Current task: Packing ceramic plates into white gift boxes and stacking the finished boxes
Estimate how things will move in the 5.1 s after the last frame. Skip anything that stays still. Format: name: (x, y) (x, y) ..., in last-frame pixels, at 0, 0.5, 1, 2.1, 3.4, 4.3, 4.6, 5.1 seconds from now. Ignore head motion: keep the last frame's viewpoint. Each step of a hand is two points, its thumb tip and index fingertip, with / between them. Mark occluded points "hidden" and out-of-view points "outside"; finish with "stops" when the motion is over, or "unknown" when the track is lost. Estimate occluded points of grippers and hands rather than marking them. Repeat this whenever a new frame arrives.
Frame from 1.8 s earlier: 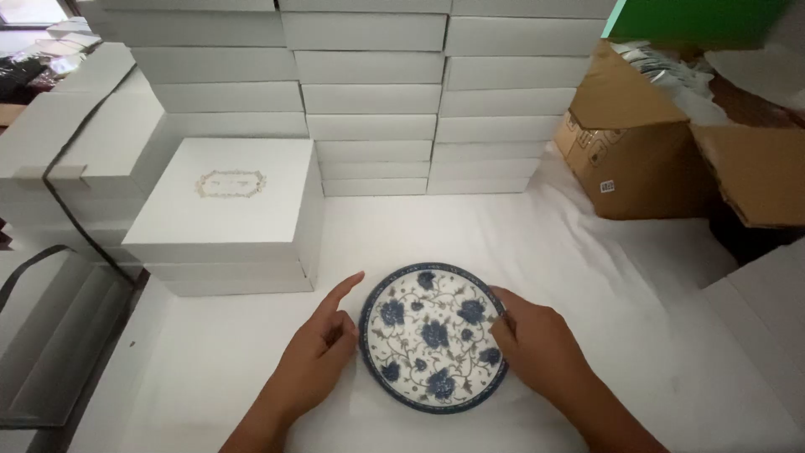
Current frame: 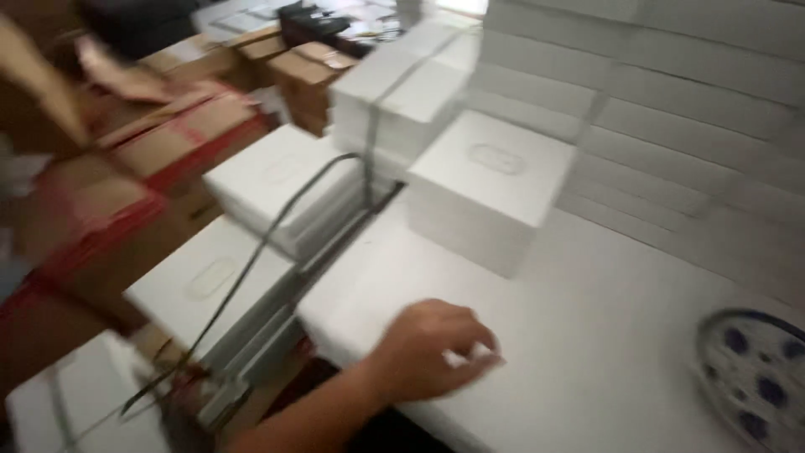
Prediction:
white gift box with gold emblem: (277, 179) (277, 179) (329, 184) (572, 277) (628, 385) (649, 408) (651, 427) (649, 414)
left hand: (492, 350)/(486, 352) (305, 262)/(297, 254) (320, 252)/(330, 198) (466, 272)/(483, 212) (606, 391)/(598, 338) (628, 394)/(648, 375) (654, 428)/(685, 374) (639, 416)/(654, 356)

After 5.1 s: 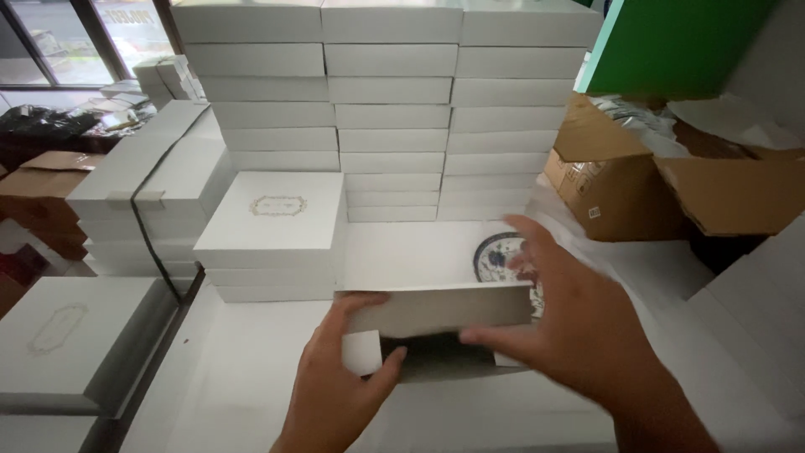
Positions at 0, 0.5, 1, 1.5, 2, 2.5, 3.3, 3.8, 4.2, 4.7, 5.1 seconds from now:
blue floral ceramic plate: (509, 262) (509, 262) (509, 262) (509, 262) (509, 262) (509, 262) (509, 262) (509, 262) (509, 262) (509, 262) (531, 272)
white gift box with gold emblem: (435, 340) (434, 334) (424, 335) (423, 333) (427, 342) (434, 346) (434, 309) (418, 320) (408, 316) (423, 311) (419, 267)
left hand: (397, 352)/(386, 305) (378, 347)/(379, 307) (387, 339)/(372, 326) (383, 333)/(342, 297) (387, 342)/(365, 316) (391, 348)/(364, 301) (343, 335)/(356, 286) (310, 316)/(307, 308) (319, 340)/(328, 349) (341, 364)/(364, 311) (372, 359)/(371, 279)
right hand: (461, 343)/(498, 245) (470, 334)/(518, 242) (416, 321)/(418, 300) (427, 312)/(428, 322) (410, 334)/(408, 338) (407, 323)/(420, 329) (460, 325)/(521, 247) (510, 317)/(506, 267) (516, 302)/(499, 304) (576, 264)/(560, 276) (570, 272)/(562, 276)

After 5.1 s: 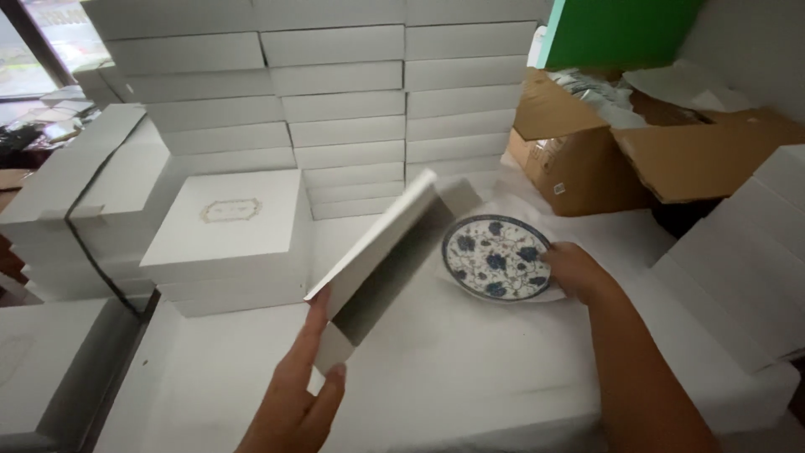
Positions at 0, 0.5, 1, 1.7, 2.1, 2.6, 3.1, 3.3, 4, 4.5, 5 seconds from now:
blue floral ceramic plate: (497, 258) (541, 279) (548, 309) (568, 314) (542, 329) (549, 310) hidden hidden hidden (408, 264) (407, 275)
white gift box with gold emblem: (377, 267) (388, 250) (414, 276) (431, 309) (412, 337) (430, 338) (458, 352) (458, 353) (477, 364) (415, 288) (408, 297)
left hand: (335, 368)/(327, 284) (404, 340)/(388, 281) (453, 383)/(462, 318) (508, 408)/(499, 383) (360, 336)/(339, 305) (377, 342)/(338, 295) (399, 361)/(344, 313) (398, 362)/(353, 311) (393, 376)/(405, 375) (346, 295)/(310, 235) (349, 311)/(341, 273)
right hand: (539, 253)/(532, 257) (597, 297)/(583, 274) (607, 316)/(592, 286) (566, 321)/(559, 286) (547, 308)/(552, 302) (540, 314)/(540, 303) (622, 318)/(540, 309) (624, 318)/(547, 309) (514, 317)/(518, 260) (432, 299)/(496, 254) (456, 302)/(471, 278)

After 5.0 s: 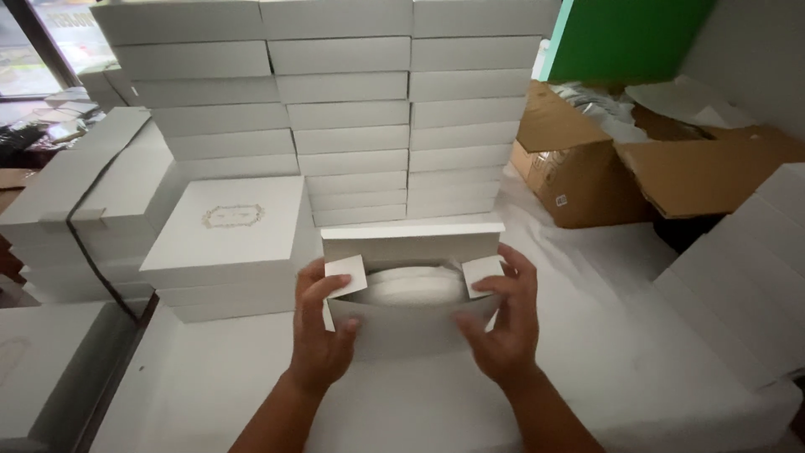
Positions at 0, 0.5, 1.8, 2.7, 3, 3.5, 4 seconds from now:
left hand: (353, 319)/(345, 280) (364, 297)/(345, 259) (349, 308)/(330, 293) (345, 319)/(336, 296) (343, 316)/(333, 300) (355, 308)/(352, 295) (370, 298)/(366, 297)
right hand: (460, 312)/(476, 288) (465, 286)/(483, 261) (498, 290)/(481, 270) (404, 297)/(398, 296) (364, 302)/(344, 299) (451, 293)/(453, 298) (470, 300)/(470, 286)

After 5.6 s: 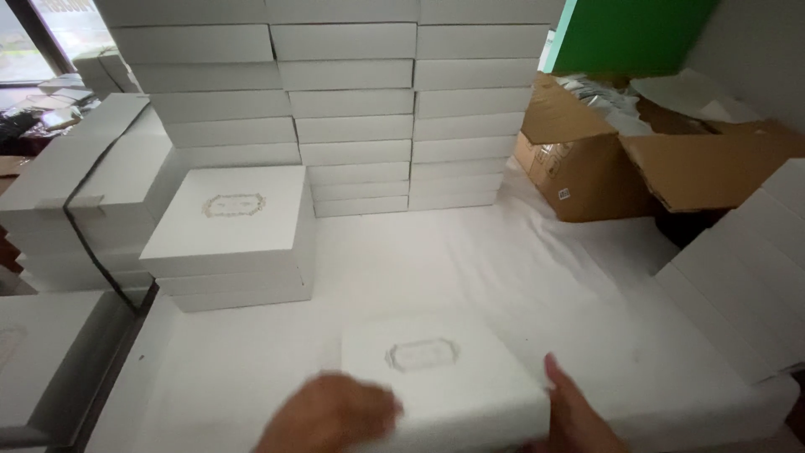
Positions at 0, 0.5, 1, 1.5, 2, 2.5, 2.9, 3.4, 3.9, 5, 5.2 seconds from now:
white gift box with gold emblem: (434, 371) (466, 369) outside outside outside outside stops
left hand: outside/(387, 432) (375, 379)/(348, 342) outside/(785, 167) outside outside/(796, 136) (461, 275)/(459, 269) (432, 273)/(437, 273) (430, 281)/(435, 276) stops
right hand: (528, 359)/(486, 368) (567, 409)/(572, 353) outside outside outside outside (603, 91)/(587, 84) (593, 126)/(593, 130) (602, 120)/(605, 105) (601, 119)/(593, 101) (598, 120)/(598, 98)

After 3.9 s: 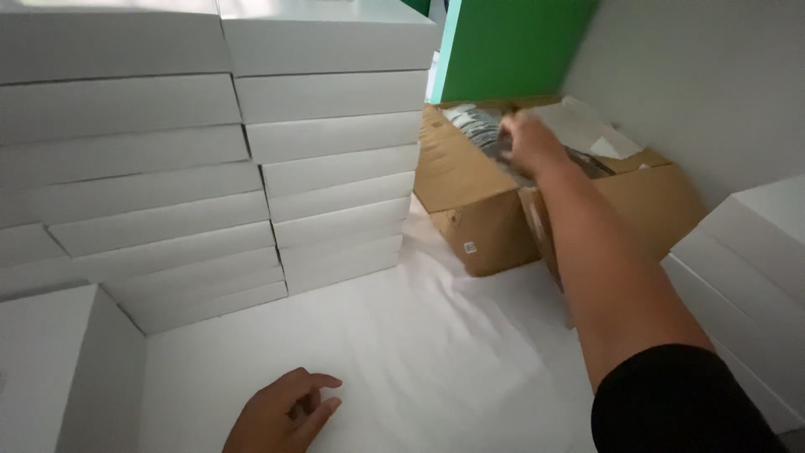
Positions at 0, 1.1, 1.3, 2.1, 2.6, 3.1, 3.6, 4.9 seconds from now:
right hand: (503, 157)/(504, 140) (502, 157)/(492, 136) (499, 157)/(496, 133) (497, 158)/(487, 149) (516, 153)/(503, 157) (496, 172)/(499, 160) (502, 154)/(500, 158) (502, 160)/(497, 159)

